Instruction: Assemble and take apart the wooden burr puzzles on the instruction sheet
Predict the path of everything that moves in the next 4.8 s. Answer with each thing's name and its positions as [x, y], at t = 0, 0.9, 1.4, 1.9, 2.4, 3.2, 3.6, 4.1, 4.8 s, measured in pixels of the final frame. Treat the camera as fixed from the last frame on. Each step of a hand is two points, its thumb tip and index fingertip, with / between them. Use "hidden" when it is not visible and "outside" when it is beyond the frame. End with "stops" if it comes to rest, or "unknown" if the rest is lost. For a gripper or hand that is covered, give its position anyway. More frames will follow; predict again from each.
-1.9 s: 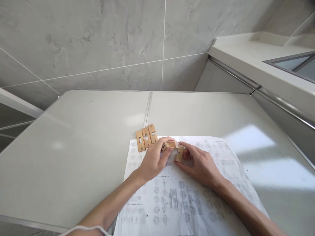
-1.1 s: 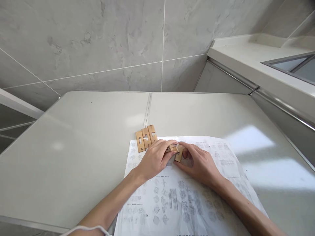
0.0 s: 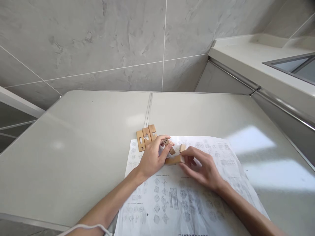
pale notched wooden block: [166, 143] [172, 161] [156, 169] [140, 178] [141, 182] [133, 171] stops
pale notched wooden bar: [172, 149] [171, 159] [170, 165] [144, 174] [145, 179] [139, 168] stops
pale wooden block with wide notch: [176, 157] [181, 156] [174, 159] [169, 171] [151, 177] [146, 169] stops
left hand: [172, 144]/[171, 139] [189, 178]/[187, 146] [181, 171]/[181, 155] [153, 178]/[155, 166] [158, 191]/[157, 164] [133, 183]/[129, 163] [120, 182]/[124, 192] [121, 181]/[126, 188] [122, 181]/[128, 188]
right hand: [182, 161]/[182, 161] [184, 149]/[182, 143] [177, 161]/[171, 157] [174, 172]/[170, 167] [156, 187]/[152, 176] [221, 199]/[212, 193] [220, 196]/[213, 192] [221, 196]/[213, 191] [223, 198]/[215, 192]

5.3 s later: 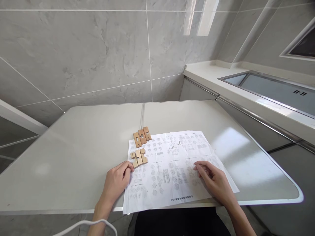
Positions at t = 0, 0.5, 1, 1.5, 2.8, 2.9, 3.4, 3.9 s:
left hand: [127, 168]/[131, 174] [127, 168]/[131, 173] [127, 168]/[131, 173] [127, 168]/[132, 173] [128, 167]/[132, 172] [128, 167]/[132, 172] [127, 167]/[132, 172] [128, 166]/[131, 165]

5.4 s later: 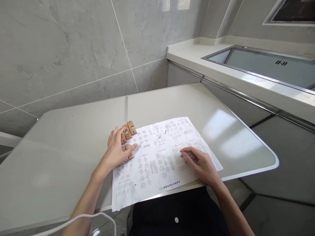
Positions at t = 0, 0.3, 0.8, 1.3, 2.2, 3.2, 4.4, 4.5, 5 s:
flat brown wooden piece with closed oval slot: [123, 138] hidden hidden hidden hidden [155, 149] [157, 138] [160, 139] [160, 141]
flat brown wooden piece with notched slot: [127, 132] [128, 131] [128, 133] [135, 133] [152, 134] [157, 150] [144, 156] stops
flat brown wooden piece with C-shaped slot: [132, 128] [132, 127] [132, 128] [137, 128] [158, 133] [171, 145] [169, 150] [165, 153] [160, 155]
left hand: [136, 144]/[125, 128] [138, 143]/[129, 129] [139, 138]/[130, 125] [139, 135]/[138, 126] [164, 147]/[160, 128] [161, 158]/[159, 141] [151, 141]/[150, 146] [152, 141]/[153, 147] [158, 145]/[158, 147]
right hand: [183, 153]/[181, 154] [184, 153]/[181, 154] [183, 153]/[181, 154] [183, 153]/[181, 155] [183, 153]/[181, 155] [180, 156]/[178, 153] [164, 162]/[169, 142] [162, 166]/[165, 145] [159, 168]/[156, 149]

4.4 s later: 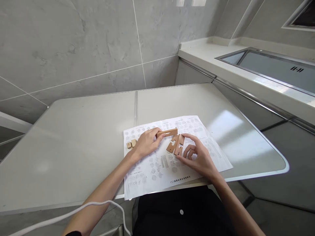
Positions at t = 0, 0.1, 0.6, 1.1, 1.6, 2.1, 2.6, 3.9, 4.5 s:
flat brown wooden piece with C-shaped slot: [180, 145] [176, 148] [171, 150] [170, 146] [169, 147] [170, 146] stops
left hand: [165, 134]/[163, 139] [166, 134]/[166, 140] [173, 137]/[171, 141] [171, 135]/[168, 139] [171, 135]/[167, 139] [167, 134]/[167, 138] [169, 135]/[171, 137] [165, 137]/[171, 134] [165, 137]/[171, 134]
right hand: [178, 155]/[182, 137] [176, 159]/[180, 138] [173, 160]/[170, 141] [172, 157]/[171, 142] [172, 159]/[171, 141] [173, 158]/[171, 146] [174, 161]/[170, 151] [175, 158]/[170, 148] [177, 157]/[170, 151]

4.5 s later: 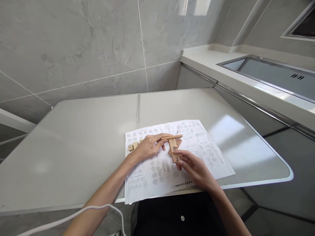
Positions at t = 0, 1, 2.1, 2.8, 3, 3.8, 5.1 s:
flat brown wooden piece with closed oval slot: [172, 137] [179, 145] [180, 145] [180, 145] [180, 146] [174, 135] [181, 142]
flat brown wooden piece with notched slot: [176, 146] [176, 146] [176, 146] [176, 146] [176, 146] [175, 148] [196, 141]
flat brown wooden piece with C-shaped slot: [174, 150] [177, 146] [177, 149] [177, 149] [177, 149] [171, 140] [175, 146]
left hand: [168, 140]/[174, 137] [173, 148]/[179, 143] [171, 146]/[178, 143] [171, 146]/[178, 143] [172, 146]/[178, 144] [168, 137]/[171, 134] [169, 146]/[177, 140]
right hand: [179, 161]/[173, 154] [178, 157]/[173, 153] [178, 160]/[173, 157] [178, 161]/[174, 158] [178, 160]/[174, 159] [176, 155]/[180, 141] [206, 142]/[188, 138]

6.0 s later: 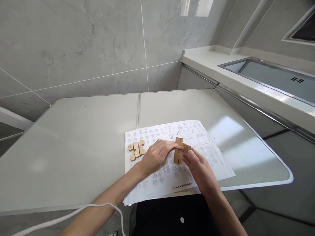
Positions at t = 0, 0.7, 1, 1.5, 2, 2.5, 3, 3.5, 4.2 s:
flat brown wooden piece with closed oval slot: [178, 147] [177, 149] [176, 150] [178, 153] [178, 153] [192, 126] [195, 119] [194, 120] [195, 116]
flat brown wooden piece with notched slot: [186, 148] [189, 149] [188, 150] [183, 153] [182, 153] [192, 126] [197, 120] [196, 120] [197, 116]
flat brown wooden piece with C-shaped slot: [179, 151] [181, 153] [179, 155] [179, 158] [179, 154] [192, 125] [195, 119] [196, 119] [196, 116]
left hand: [173, 150]/[181, 146] [181, 158]/[179, 139] [184, 176]/[180, 137] [181, 174]/[182, 142] [181, 172]/[179, 138] [175, 157]/[178, 141] [172, 156]/[177, 144] [170, 156]/[178, 147] [149, 152]/[150, 137]
right hand: [188, 150]/[176, 146] [192, 148]/[180, 149] [192, 149]/[178, 147] [185, 153]/[174, 155] [185, 154]/[173, 153] [187, 129]/[196, 121] [190, 122]/[199, 115] [191, 122]/[199, 115] [192, 116]/[197, 107]

